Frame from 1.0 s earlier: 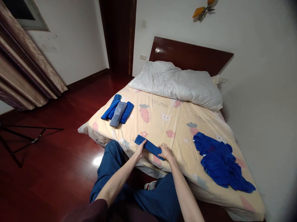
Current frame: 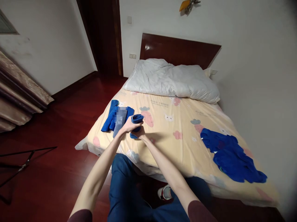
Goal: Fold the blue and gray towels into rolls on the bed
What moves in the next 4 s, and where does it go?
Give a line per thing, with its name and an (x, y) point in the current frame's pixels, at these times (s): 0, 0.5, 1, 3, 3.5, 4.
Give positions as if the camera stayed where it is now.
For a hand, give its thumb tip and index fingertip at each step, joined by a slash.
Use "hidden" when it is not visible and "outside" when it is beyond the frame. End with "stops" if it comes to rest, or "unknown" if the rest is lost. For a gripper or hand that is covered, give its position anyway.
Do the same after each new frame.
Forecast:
teal-blue rolled towel: (136, 125) (135, 126) (135, 119) (135, 122) stops
royal blue towel with white tag: hidden hidden hidden outside (189, 182) (152, 203)
left hand: (143, 123)/(142, 120) (139, 123)/(138, 121) (138, 121)/(129, 110) unknown

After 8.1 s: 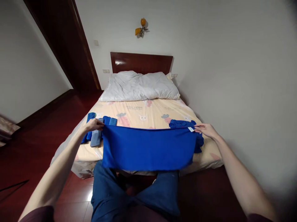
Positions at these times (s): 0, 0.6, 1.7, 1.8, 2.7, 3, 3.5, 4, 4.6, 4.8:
royal blue towel with white tag: (148, 148) (149, 120) (146, 143) (145, 143) (151, 140) (149, 141) (147, 140) (147, 138) stops
left hand: (105, 122)/(104, 121) (108, 125)/(110, 122) (124, 155)/(126, 148) (124, 155)/(126, 147) (124, 131)/(124, 129) (119, 132)/(118, 130) (122, 127)/(122, 127) (123, 124)/(122, 124) (145, 132)/(145, 127) (142, 132)/(141, 127)
right hand: (196, 125)/(195, 126) (190, 127)/(189, 125) (182, 136)/(178, 130) (181, 133)/(178, 128) (172, 133)/(171, 131) (172, 133)/(173, 131) (174, 131)/(175, 130) (176, 129)/(175, 128) (144, 132)/(144, 128) (148, 133)/(148, 128)

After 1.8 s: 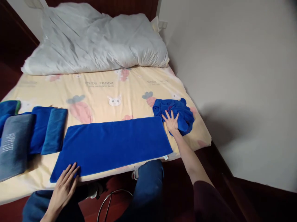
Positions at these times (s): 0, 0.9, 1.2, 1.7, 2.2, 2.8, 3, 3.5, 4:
bunch of crumpled blue towels: (175, 115) (178, 108) stops
left hand: (78, 178)/(80, 165) (73, 137)/(75, 131) (63, 140)/(65, 134) (74, 125)/(76, 124) (73, 122)/(74, 121) (114, 130)/(114, 121) (108, 131)/(106, 122) (80, 132)/(75, 124) (113, 145)/(112, 135)
right hand: (166, 121)/(162, 114) (154, 123)/(153, 119) (154, 122)/(155, 118) (157, 118)/(158, 117) (159, 115)/(159, 113) (113, 130)/(113, 122) (119, 130)/(119, 122) (154, 120)/(157, 115) (117, 143)/(118, 133)

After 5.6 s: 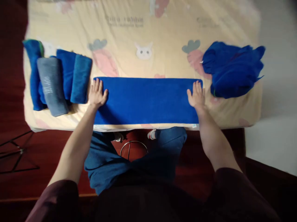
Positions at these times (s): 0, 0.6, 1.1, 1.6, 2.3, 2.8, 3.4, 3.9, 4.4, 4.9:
left hand: (108, 90)/(103, 83) (108, 117)/(102, 106) (94, 154)/(95, 144) (126, 168)/(130, 164) (138, 144)/(141, 142) (153, 78)/(151, 76) (149, 76)/(148, 74) (147, 73)/(148, 72) (145, 58)/(147, 58) unknown
right hand: (188, 91)/(194, 83) (191, 111)/(195, 101) (172, 149)/(170, 140) (152, 139)/(150, 133) (149, 124)/(147, 123) stops

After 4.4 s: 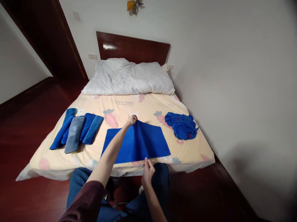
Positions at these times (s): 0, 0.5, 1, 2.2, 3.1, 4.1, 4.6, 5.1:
royal blue towel with white tag: (138, 142) (139, 127) (123, 144) (127, 127) (127, 144) (127, 148) stops
left hand: (136, 119)/(137, 119) (114, 103)/(114, 99) (84, 125)/(87, 116) (99, 131)/(100, 123) (107, 162)/(106, 159) (115, 128)/(115, 129) (114, 126)/(114, 127) (115, 125)/(114, 125)

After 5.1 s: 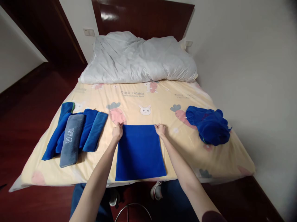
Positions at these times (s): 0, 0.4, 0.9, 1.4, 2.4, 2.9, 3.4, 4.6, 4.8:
royal blue towel with white tag: (140, 152) (140, 151) (140, 151) (140, 150) (141, 181) (138, 149) (138, 146) stops
left hand: (122, 124)/(120, 125) (135, 138)/(135, 130) (126, 129)/(126, 124) (124, 127)/(124, 126) (112, 143)/(111, 143) unknown
right hand: (155, 125)/(155, 127) (138, 139)/(137, 131) (152, 127)/(153, 123) (152, 126)/(153, 127) (167, 141)/(166, 138) (150, 124)/(153, 124) (150, 121)/(153, 121) (148, 162)/(149, 151) (153, 170)/(154, 158)

